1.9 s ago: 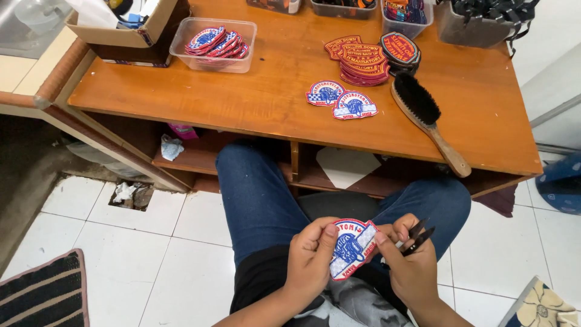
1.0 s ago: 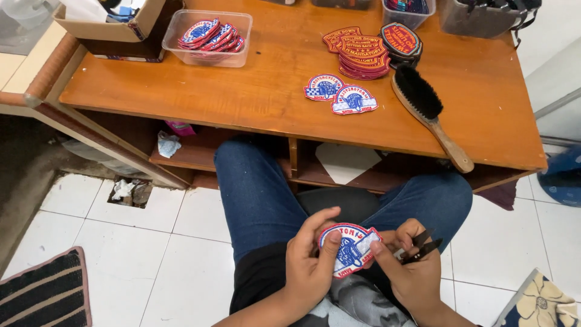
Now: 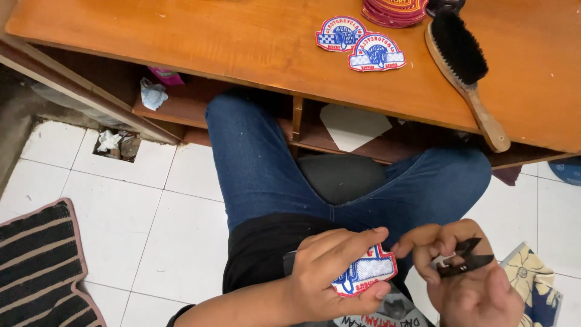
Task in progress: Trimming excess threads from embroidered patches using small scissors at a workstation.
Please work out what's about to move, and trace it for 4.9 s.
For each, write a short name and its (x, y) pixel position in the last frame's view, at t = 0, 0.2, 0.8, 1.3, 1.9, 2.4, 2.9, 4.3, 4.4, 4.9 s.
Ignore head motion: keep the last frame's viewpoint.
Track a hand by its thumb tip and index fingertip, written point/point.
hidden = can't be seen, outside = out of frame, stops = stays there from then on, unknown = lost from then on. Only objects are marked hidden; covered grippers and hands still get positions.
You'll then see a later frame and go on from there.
small black thread snips: (461, 259) (426, 266) (407, 300) (399, 292) (397, 291) (396, 288) (392, 282) (405, 288) (403, 291) (387, 279)
left hand: (389, 284)/(380, 234) (386, 280)/(378, 234) (389, 281)/(381, 240) (385, 275)/(386, 244) (382, 274)/(393, 248) (382, 273)/(392, 246) (382, 267)/(389, 241) (385, 283)/(378, 235) (376, 265)/(382, 236) (371, 265)/(382, 236)
right hand: (493, 262)/(439, 250) (424, 269)/(419, 258) (407, 296)/(402, 288) (394, 301)/(404, 261) (394, 299)/(401, 260) (392, 292)/(400, 258) (387, 286)/(393, 253) (403, 283)/(409, 261) (398, 288)/(404, 265) (387, 283)/(391, 264)

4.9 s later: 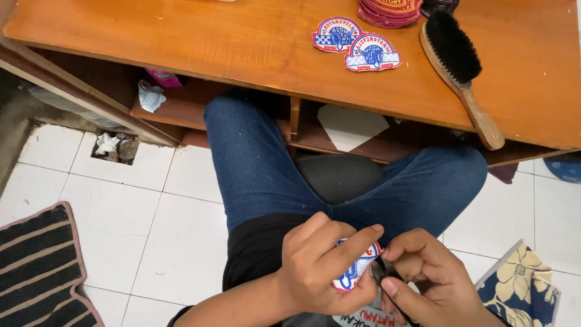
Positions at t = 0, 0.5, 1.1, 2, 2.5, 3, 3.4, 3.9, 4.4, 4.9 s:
red, white and blue motorcycle patch: (355, 266) (355, 266) (357, 267) (363, 269) (362, 268) (359, 260) (367, 270) (370, 277) stops
small black thread snips: (385, 274) (382, 272) (383, 271) (395, 274) (389, 271) (399, 268) (407, 265) (394, 272) (391, 271) (390, 269)
left hand: (368, 260)/(378, 230) (367, 260)/(378, 231) (366, 257)/(376, 231) (375, 260)/(385, 237) (378, 259)/(384, 235) (377, 257)/(383, 237) (379, 280)/(378, 274) (382, 287)/(374, 280) (381, 286)/(370, 281) (381, 285)/(369, 280)
right hand: (385, 279)/(389, 259) (383, 277)/(386, 257) (381, 277)/(389, 257) (396, 280)/(401, 263) (390, 282)/(396, 265) (443, 276)/(422, 266) (431, 250)/(404, 252) (401, 245)/(398, 256) (395, 243)/(400, 260) (396, 241)/(403, 257)

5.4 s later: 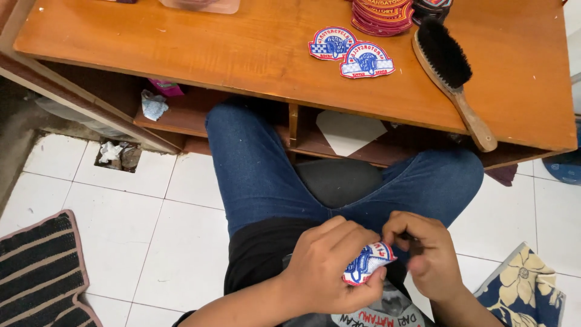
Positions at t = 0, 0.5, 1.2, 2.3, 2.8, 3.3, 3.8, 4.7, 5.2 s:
red, white and blue motorcycle patch: (367, 263) (355, 233) (377, 211) (387, 227) (372, 224) (370, 222) (367, 221) (361, 219) (367, 234)
small black thread snips: (408, 248) (411, 225) (415, 201) (428, 222) (410, 216) (410, 246) hidden hidden (409, 230)
left hand: (383, 266)/(377, 246) (387, 263)/(362, 194) (363, 201)/(378, 197) (372, 240)/(379, 230) (368, 247)/(367, 208) (370, 249)/(367, 204) (368, 250)/(365, 200) (362, 240)/(358, 207) (360, 248)/(368, 211)
right hand: (419, 265)/(389, 249) (381, 220)/(382, 235) (391, 190)/(389, 211) (411, 211)/(392, 222) (397, 208)/(374, 214) (376, 230)/(374, 218) (376, 235)/(371, 241) (366, 229)/(364, 234) (411, 237)/(398, 217)

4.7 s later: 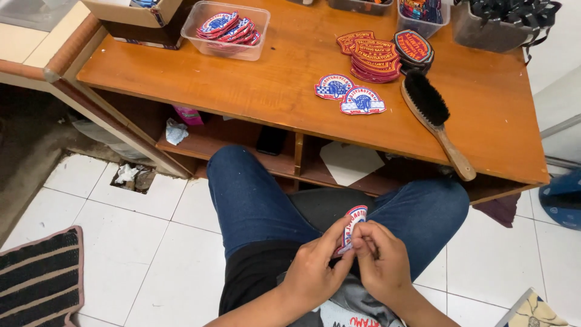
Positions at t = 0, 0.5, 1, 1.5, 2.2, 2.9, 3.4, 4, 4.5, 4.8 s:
red, white and blue motorcycle patch: (352, 230) (355, 240) (350, 253) (347, 250) (353, 246) (349, 229) (351, 229) (350, 232) stops
small black thread snips: hidden (392, 239) (364, 243) (360, 242) (394, 228) (369, 265) (375, 259) (385, 252) (394, 245) (377, 235)
left hand: (352, 249)/(349, 218) (349, 252)/(357, 220) (353, 259)/(364, 230) (349, 258)/(358, 226) (352, 255)/(353, 219) (348, 250)/(345, 212) (352, 255)/(347, 212) (352, 255)/(352, 217) (348, 250)/(347, 239) (338, 239)/(339, 237)
right hand: (356, 238)/(355, 246) (392, 243)/(383, 229) (362, 250)/(362, 228) (359, 247)/(356, 225) (389, 235)/(391, 214) (347, 255)/(337, 246) (349, 248)/(350, 232) (357, 241)/(355, 248) (401, 266)/(382, 229) (376, 243)/(377, 224)

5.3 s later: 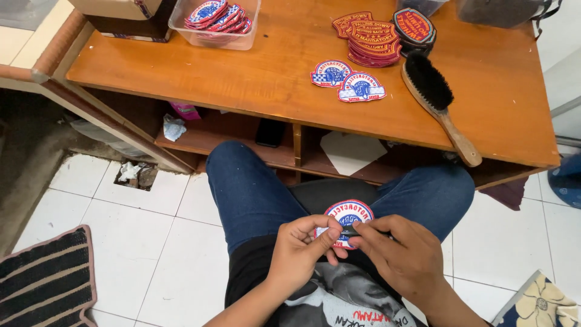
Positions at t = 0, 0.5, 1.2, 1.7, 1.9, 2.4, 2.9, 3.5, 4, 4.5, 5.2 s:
red, white and blue motorcycle patch: (349, 224) (349, 225) (349, 228) (349, 226) (350, 224) (343, 219) (349, 220) (348, 219) (348, 222) (348, 228) (345, 240)
small black thread snips: (357, 231) (354, 231) (381, 238) (443, 205) (387, 221) (382, 224) (384, 222) (383, 222) (387, 224) (384, 219) (399, 223)
left hand: (340, 231)/(341, 231) (341, 231)/(342, 233) (329, 224)/(331, 194) (329, 223)/(333, 196) (330, 223)/(334, 197) (320, 213)/(329, 197) (333, 220)/(336, 201) (329, 218)/(335, 202) (329, 218)/(336, 204) (346, 235)/(345, 216) (344, 235)/(343, 232)
right hand: (354, 238)/(356, 226) (350, 235)/(354, 232) (352, 238)/(358, 215) (461, 196)/(436, 193) (357, 229)/(368, 206) (354, 228)/(363, 193) (354, 222)/(361, 205) (347, 227)/(356, 204) (354, 223)/(359, 212) (359, 216)/(357, 213) (381, 222)/(376, 200)

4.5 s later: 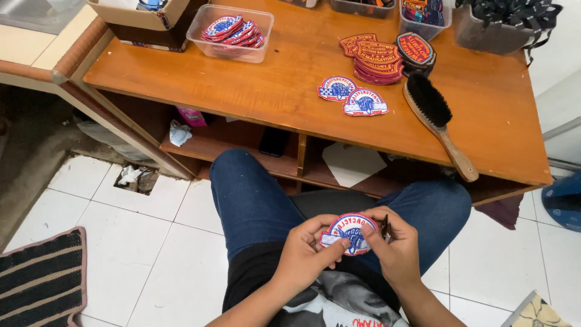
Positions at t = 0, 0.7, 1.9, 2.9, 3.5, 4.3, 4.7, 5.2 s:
red, white and blue motorcycle patch: (350, 235) (348, 246) (347, 250) (344, 249) (343, 249) (343, 249) (343, 249) (342, 271)
small black thread snips: (386, 228) (400, 232) (372, 272) (372, 267) (371, 265) (372, 263) (372, 263) (396, 260)
left hand: (349, 242)/(348, 224) (348, 241)/(346, 238) (349, 250)/(353, 227) (349, 247)/(353, 226) (348, 248)/(353, 227) (348, 248)/(353, 227) (348, 248)/(351, 227) (341, 257)/(355, 242)
right hand: (362, 224)/(359, 221) (384, 230)/(378, 209) (362, 259)/(374, 252) (361, 256)/(370, 250) (361, 254)/(367, 247) (360, 256)/(369, 250) (361, 255)/(370, 250) (411, 275)/(382, 249)

